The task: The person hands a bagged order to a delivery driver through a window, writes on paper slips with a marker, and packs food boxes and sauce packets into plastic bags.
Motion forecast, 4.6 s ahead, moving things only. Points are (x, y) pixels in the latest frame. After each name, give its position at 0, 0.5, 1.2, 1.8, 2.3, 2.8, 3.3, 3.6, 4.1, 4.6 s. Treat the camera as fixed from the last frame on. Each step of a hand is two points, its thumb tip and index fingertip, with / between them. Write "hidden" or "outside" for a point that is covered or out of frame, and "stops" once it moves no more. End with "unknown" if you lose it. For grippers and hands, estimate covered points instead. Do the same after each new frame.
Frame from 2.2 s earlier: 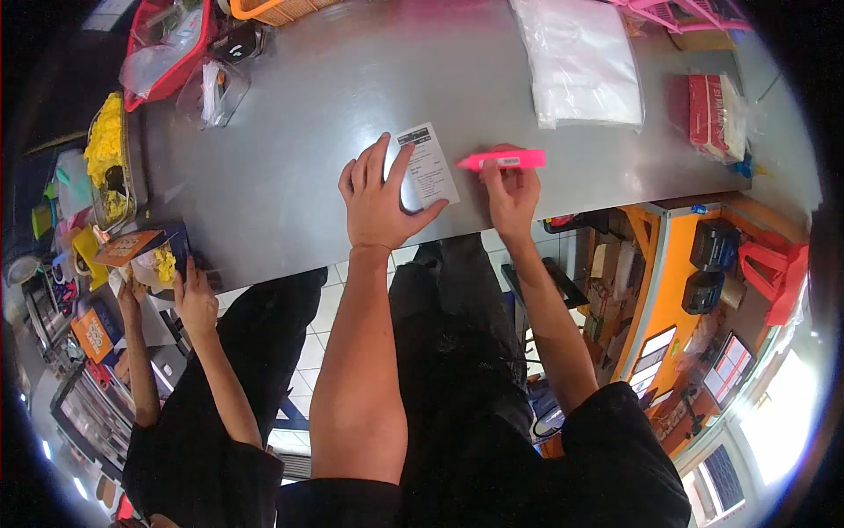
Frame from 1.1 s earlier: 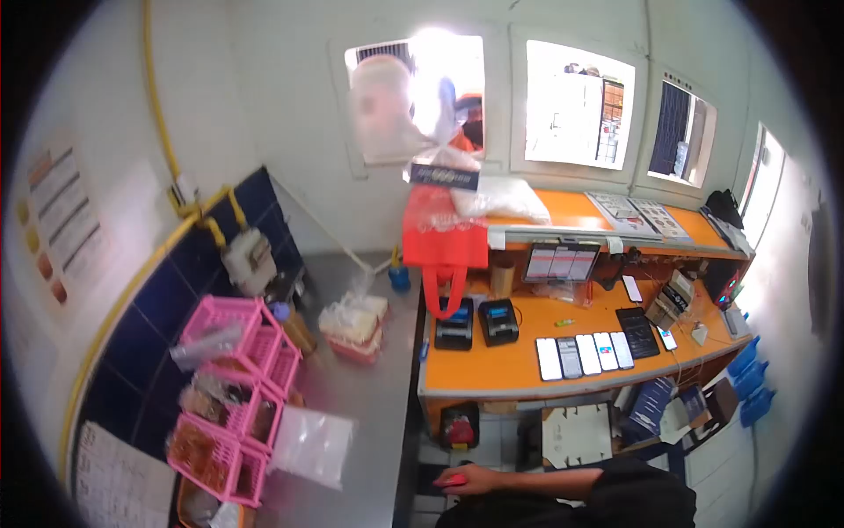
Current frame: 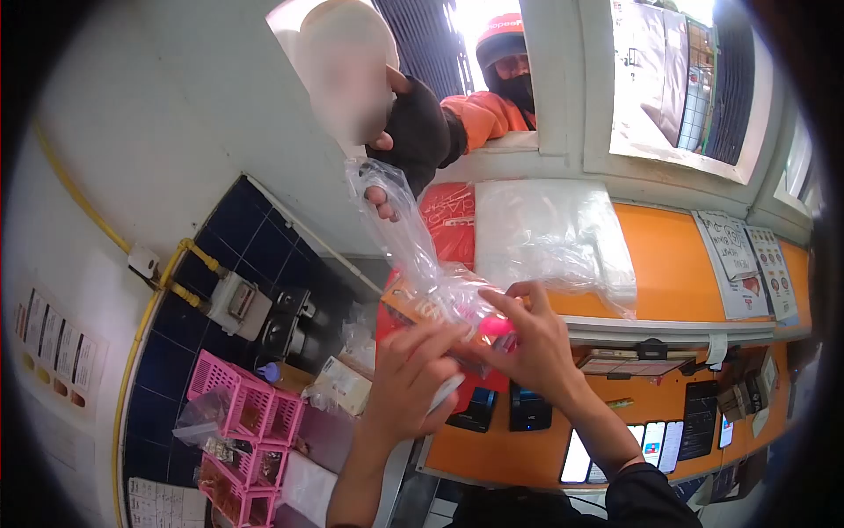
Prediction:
pink highlighter: (493, 326) (472, 362) (458, 372) (467, 366) (519, 423) (502, 458) (431, 503) outside outside outside
printed receipt: (444, 392) hidden hidden hidden (419, 349) (388, 434) (343, 495) (323, 514) outside outside
orange food box in a clear bag: (446, 314) (442, 314) (443, 317) (440, 312) (469, 366) (450, 428) (373, 492) stops
left hand: (450, 375)/(447, 359) (444, 347)/(435, 329) (411, 309)/(419, 302) (424, 299)/(387, 274) (440, 346)/(410, 323) (400, 433)/(372, 410) (348, 489)/(335, 482) (333, 513)/(316, 506) outside outside
right hand: (476, 341)/(490, 294) (455, 375)/(465, 319) (458, 377)/(459, 326) (459, 370)/(463, 321) (479, 424)/(483, 384) (471, 460)/(467, 437) (420, 511)/(411, 498) outside outside outside

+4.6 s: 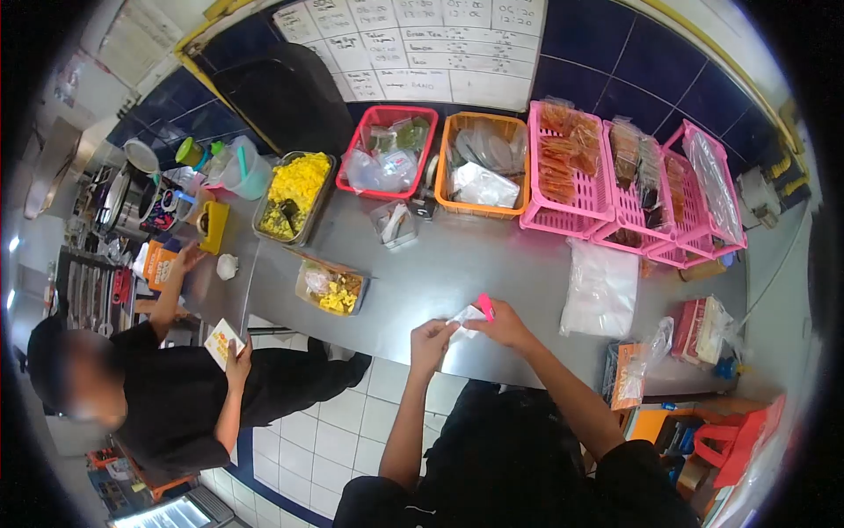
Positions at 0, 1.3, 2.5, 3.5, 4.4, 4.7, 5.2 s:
pink highlighter: (485, 308) (438, 244) hidden hidden (453, 258) stops
printed receipt: (466, 321) (416, 257) hidden hidden (429, 250) stops
left hand: (454, 323)/(455, 325) (431, 264)/(423, 250) (528, 431)/(528, 422) (542, 433)/(534, 427) (458, 333)/(448, 316) (433, 297)/(416, 286) (432, 295)/(412, 284)
right hand: (467, 318)/(472, 308) (437, 258)/(440, 254) (694, 464)/(696, 462) (680, 468)/(683, 466) (566, 394)/(574, 372) (468, 281)/(465, 259) (463, 199)/(473, 197)

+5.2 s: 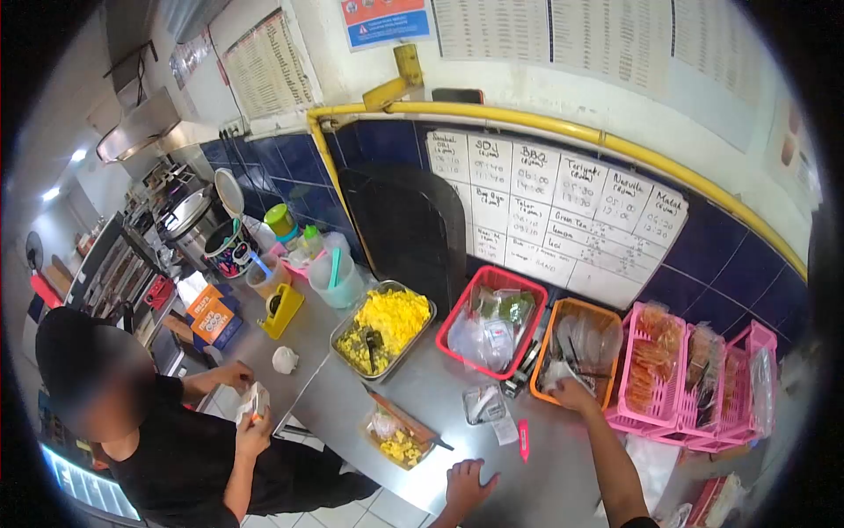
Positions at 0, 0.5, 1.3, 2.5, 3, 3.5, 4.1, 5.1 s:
white plastic packet: (561, 379) (561, 382) (603, 341) hidden hidden hidden hidden hidden
clear plastic bag with a label: (480, 339) (480, 339) (480, 339) (488, 317) (478, 335) stops
left hand: (498, 471)/(482, 457) (496, 473)/(481, 458) (500, 471)/(483, 455) (498, 473)/(482, 455) (499, 474)/(483, 456) (505, 476)/(487, 460) outside outside
right hand: (550, 388)/(557, 385) (556, 376)/(560, 351) (614, 327)/(614, 313) (516, 299)/(516, 296) (516, 332)/(515, 323) (539, 365)/(543, 354) outside outside

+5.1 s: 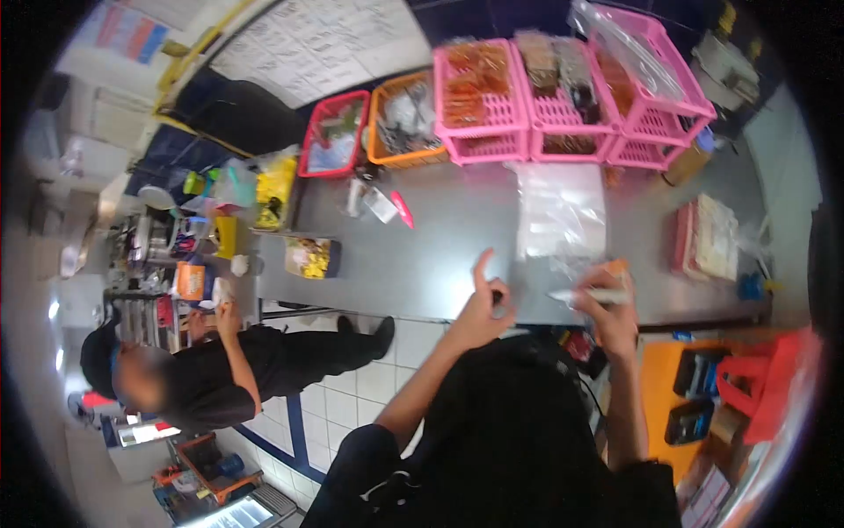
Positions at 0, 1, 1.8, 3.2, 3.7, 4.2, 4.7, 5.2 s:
white marker: (591, 296) (565, 390) (625, 388) (677, 436) (664, 411) (493, 340) (476, 269) (467, 269)
small white paper slip: hidden hidden hidden (696, 431) (642, 434) (502, 371) (479, 280) (462, 271)
left hand: (516, 306)/(494, 251) (548, 397)/(583, 374) (629, 398)/(615, 402) (675, 428)/(689, 423) (660, 427)/(655, 421) (505, 357)/(502, 354) (463, 276)/(455, 263) (454, 283)/(453, 285)
right hand: (583, 292)/(585, 292) (548, 416)/(572, 393) (655, 438)/(673, 437) (693, 439)/(696, 437) (647, 432)/(652, 430) (501, 350)/(504, 331) (496, 251)/(488, 257) (477, 250)/(475, 257)

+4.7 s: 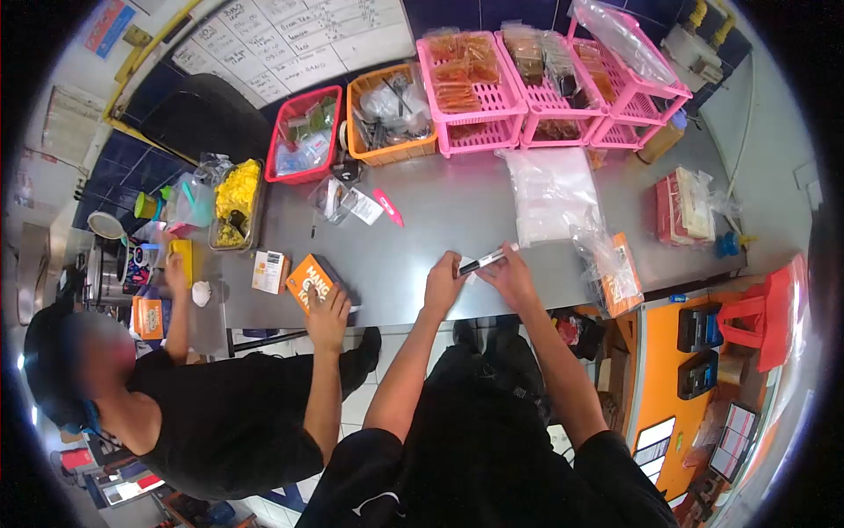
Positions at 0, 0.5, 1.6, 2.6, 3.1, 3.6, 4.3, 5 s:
white marker: (484, 260) (474, 262) (494, 259) (478, 277) (483, 280) (482, 270) (490, 264) (484, 263)
small white paper slip: (491, 271) (465, 265) (466, 271) stops
left hand: (469, 271)/(459, 257) (465, 277)/(462, 281) (457, 271)/(463, 259) stops
right hand: (506, 238)/(497, 245) (481, 241)/(476, 249) (508, 235)/(499, 245) (467, 276)/(473, 269) (471, 279)/(477, 272) (469, 270)/(475, 265) (476, 263)/(482, 259) (472, 263)/(477, 257)

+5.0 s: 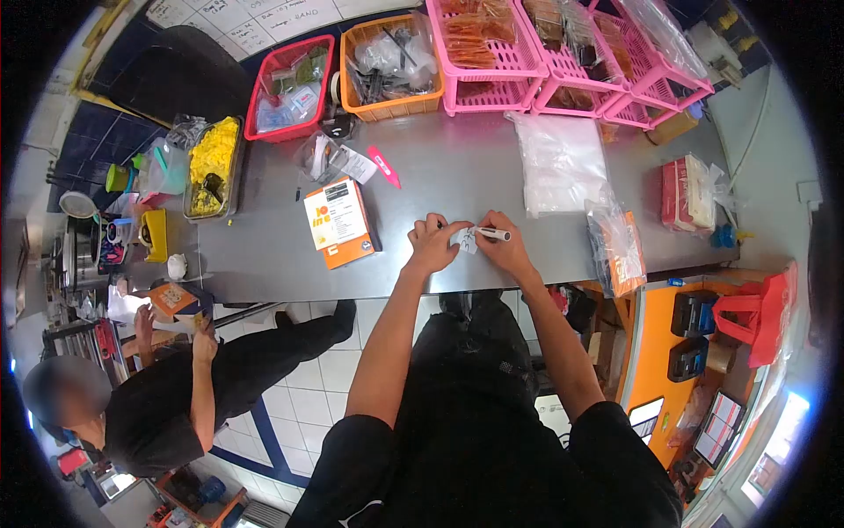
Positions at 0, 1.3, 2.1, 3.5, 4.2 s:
white marker: (492, 234) (505, 235) (499, 233) (436, 175) hidden
small white paper slip: (466, 240) (467, 241) (468, 239) (475, 250) (454, 226)
clear plastic bag with a label: (287, 110) (287, 110) (287, 110) (287, 110) (287, 92)
left hand: (455, 246)/(468, 224) (454, 246)/(465, 228) (459, 229)/(447, 203) (426, 206)/(417, 185) (288, 88)/(277, 85)
right hand: (478, 232)/(485, 227) (485, 229)/(493, 228) (478, 232)/(481, 230) (465, 252)/(466, 234) (447, 239)/(449, 225)

